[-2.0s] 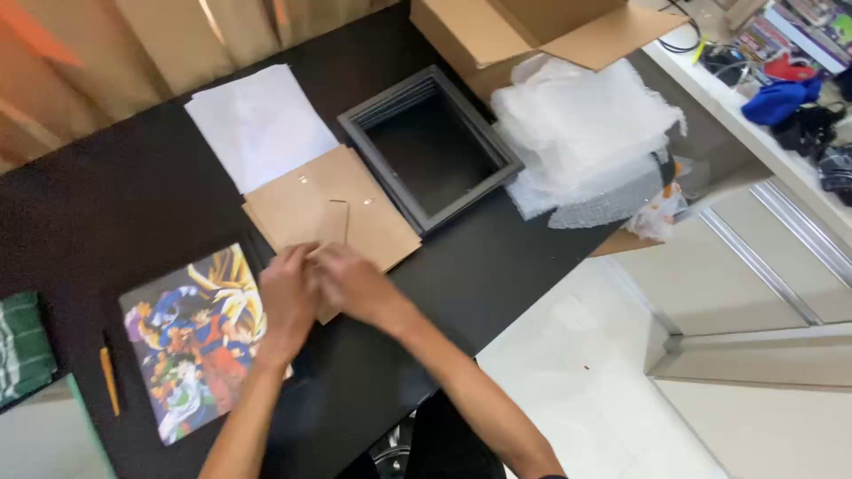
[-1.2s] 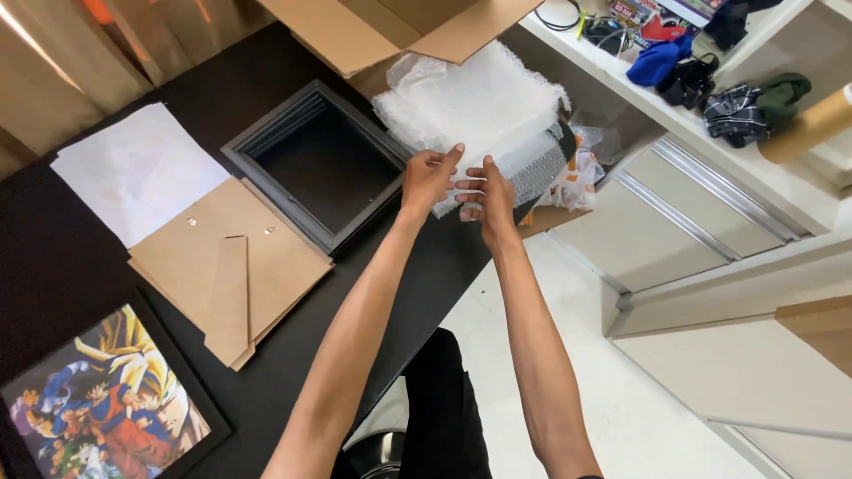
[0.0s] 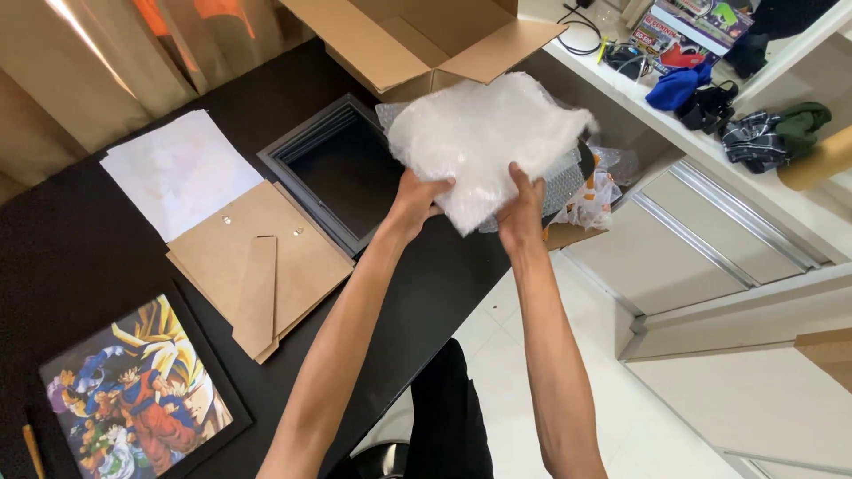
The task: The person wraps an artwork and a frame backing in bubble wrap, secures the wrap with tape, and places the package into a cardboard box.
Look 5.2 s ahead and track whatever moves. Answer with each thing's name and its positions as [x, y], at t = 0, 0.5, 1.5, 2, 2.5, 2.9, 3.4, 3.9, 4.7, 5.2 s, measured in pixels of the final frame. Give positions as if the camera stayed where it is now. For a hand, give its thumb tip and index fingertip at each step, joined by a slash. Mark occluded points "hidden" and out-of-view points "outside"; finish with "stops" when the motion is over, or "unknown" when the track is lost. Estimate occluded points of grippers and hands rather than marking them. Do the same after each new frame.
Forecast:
long bubble wrap sheet: [487, 141] [510, 154] [159, 272] [47, 374] [66, 363] [71, 390] [10, 455] outside outside [64, 412]
left hand: [457, 171]/[427, 156] [411, 135]/[422, 138] [45, 295]/[102, 276] outside outside outside outside outside outside outside
right hand: [516, 156]/[540, 172] [535, 202]/[552, 170] [207, 270]/[206, 242] [40, 338]/[53, 340] [142, 292]/[163, 267] [199, 266]/[203, 258] [249, 231]/[250, 219] [263, 290]/[218, 253] [181, 273]/[207, 290] [249, 211]/[255, 201]

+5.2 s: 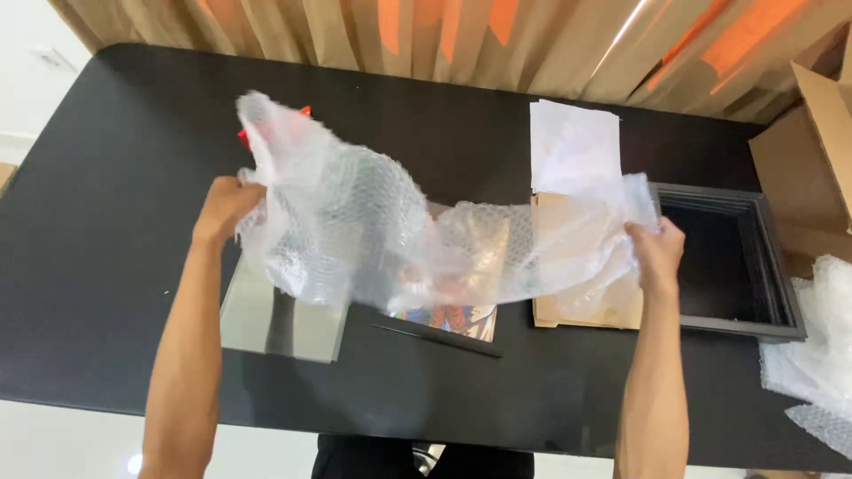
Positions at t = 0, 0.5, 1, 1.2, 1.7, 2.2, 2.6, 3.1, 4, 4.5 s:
long bubble wrap sheet: [439, 246] [446, 229] [441, 242] stops
black-framed anime artwork: [447, 274] [447, 274] [447, 274] [447, 274] [447, 274] [452, 271] [454, 278] [454, 316] [473, 396] [432, 271]
left hand: [257, 194]/[256, 203] [257, 200]/[242, 196] [396, 232]/[393, 214] [385, 224]/[384, 202] [399, 309]/[398, 307] [406, 293]/[401, 272] [405, 285]/[394, 275] [391, 312]/[390, 301] [390, 397]/[375, 387] [341, 293]/[331, 281]
right hand: [627, 224]/[636, 221] [655, 217]/[678, 216] [478, 250]/[489, 223] [481, 240]/[491, 211] [513, 306]/[511, 302] [507, 308]/[510, 294] [506, 300]/[521, 288] [515, 329]/[527, 315] [563, 413]/[565, 390] [547, 350]/[527, 335]

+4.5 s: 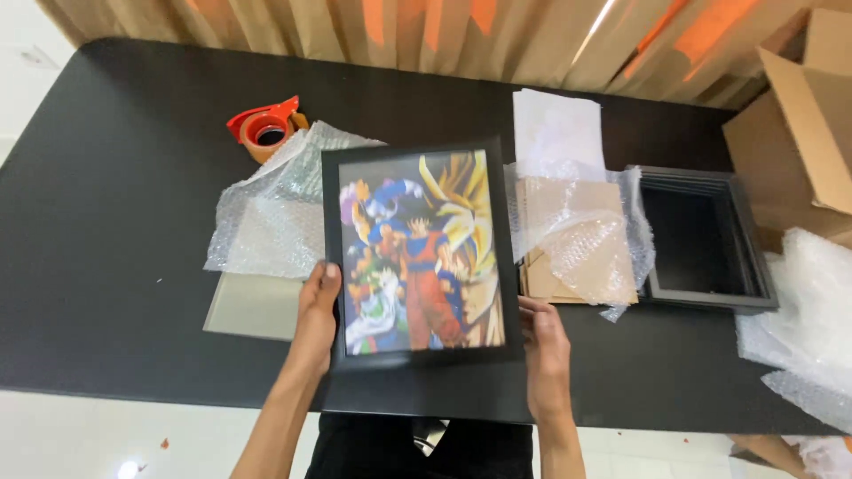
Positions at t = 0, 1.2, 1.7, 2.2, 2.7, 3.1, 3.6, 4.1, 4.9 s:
black-framed anime artwork: [421, 253] [440, 195] [439, 222] [427, 230] [425, 228] [437, 226] stops
left hand: [332, 269]/[322, 263] [385, 183]/[397, 193] [383, 211]/[383, 219] [353, 222]/[357, 215] [363, 229]/[366, 220] [363, 239]/[367, 226] [361, 236]/[366, 225] [368, 237]/[370, 230] [556, 275]/[565, 272]
right hand: [530, 318]/[512, 307] [492, 196]/[490, 202] [500, 234]/[494, 233] [492, 239]/[483, 242] [488, 238]/[484, 238] [499, 238]/[488, 249] [498, 235]/[492, 242] [499, 243]/[496, 244] [603, 271]/[610, 262]

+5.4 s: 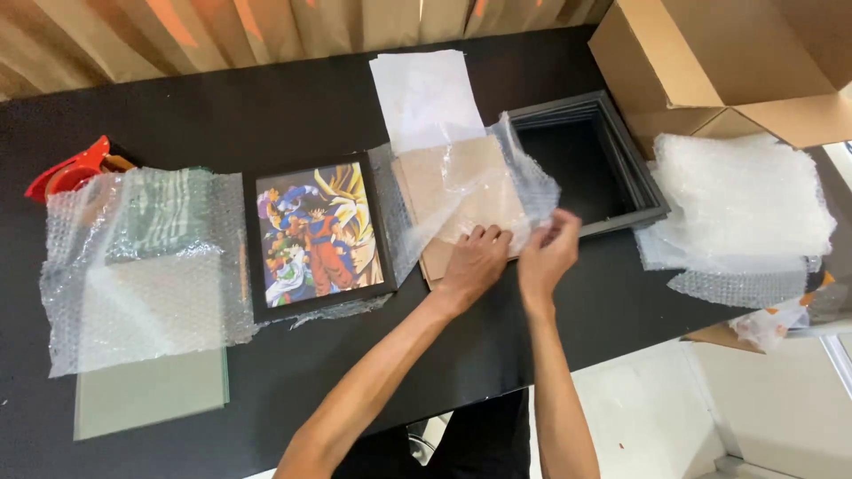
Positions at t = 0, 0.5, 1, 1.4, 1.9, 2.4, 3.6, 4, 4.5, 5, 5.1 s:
long bubble wrap sheet: [309, 239] [307, 239] [312, 235] [314, 237] [259, 239] [227, 251] [223, 257] [219, 256] [185, 268] [184, 269] [197, 265]
left hand: [501, 255]/[507, 242] [535, 206]/[535, 198] [464, 241]/[467, 208] [490, 259]/[498, 229] [335, 169]/[319, 144] [177, 259]/[160, 239] [72, 308]/[44, 297] [68, 322]/[27, 313] outside outside outside
right hand: [540, 231]/[547, 214] [533, 224]/[516, 195] [520, 215]/[530, 187] [520, 215]/[529, 196] [382, 239]/[354, 205] [295, 275]/[285, 236] [241, 314]/[227, 281] [166, 344]/[149, 307] [66, 330]/[75, 303] [61, 252]/[97, 243] [82, 257]/[112, 253]

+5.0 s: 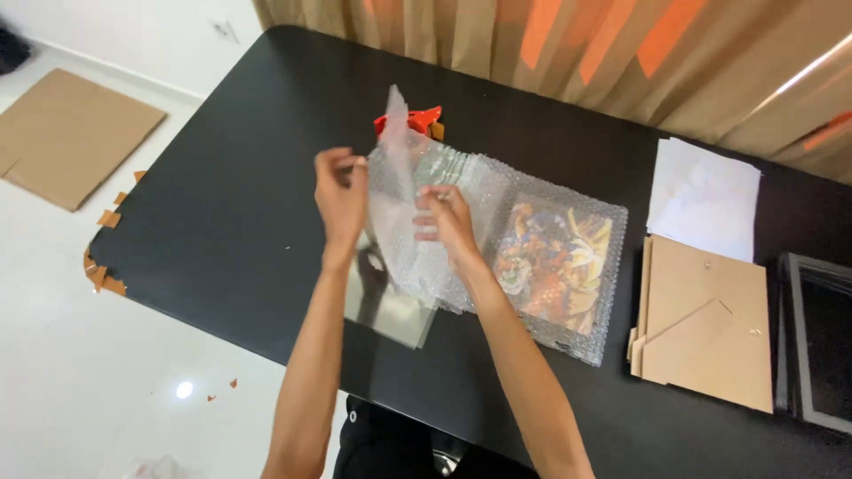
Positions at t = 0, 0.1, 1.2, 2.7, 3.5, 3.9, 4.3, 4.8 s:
long bubble wrap sheet: [490, 242] [488, 242] [579, 247] [572, 271] [553, 275] [561, 278] [562, 280] [572, 277]
black-framed anime artwork: [551, 265] [551, 265] [551, 265] [551, 265] [556, 276] [563, 278] [564, 281] [573, 278]
left hand: [362, 164]/[360, 156] [367, 178]/[345, 170] [620, 294]/[640, 268] [519, 242]/[518, 225] [509, 223]/[494, 213] [517, 229]/[506, 225] [584, 298]/[588, 284] [606, 406]/[609, 395]
right hand: [423, 185]/[430, 187] [423, 193]/[427, 197] [648, 233]/[652, 231] [601, 285]/[624, 272] [605, 254]/[621, 266] [621, 236]/[621, 238] [624, 245]/[605, 246] [630, 254]/[610, 247]

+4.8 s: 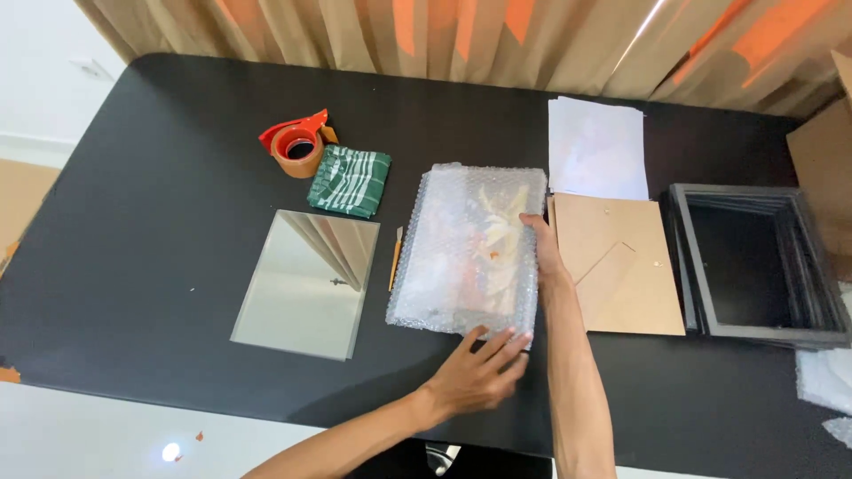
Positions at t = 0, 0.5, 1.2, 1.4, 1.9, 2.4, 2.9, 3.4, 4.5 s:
long bubble wrap sheet: [471, 250] [465, 246] [431, 211] [436, 219] [461, 248] [465, 251] [467, 252] stops
black-framed anime artwork: [474, 250] [468, 246] [435, 216] [445, 224] [467, 249] [469, 251] stops
left hand: [516, 366]/[519, 355] [483, 298]/[500, 276] [422, 251]/[416, 245] [402, 244]/[396, 242] [410, 277]/[398, 298] [425, 289]/[413, 302] [426, 298]/[410, 310] [414, 301]/[422, 279] [448, 252]/[451, 229]
right hand: [522, 215]/[507, 212] [507, 197]/[496, 209] [471, 226]/[480, 227] [484, 230]/[496, 235] [504, 238]/[532, 236] [505, 243]/[530, 233] [412, 253]/[419, 221] [413, 257]/[419, 223] [456, 240]/[450, 209]

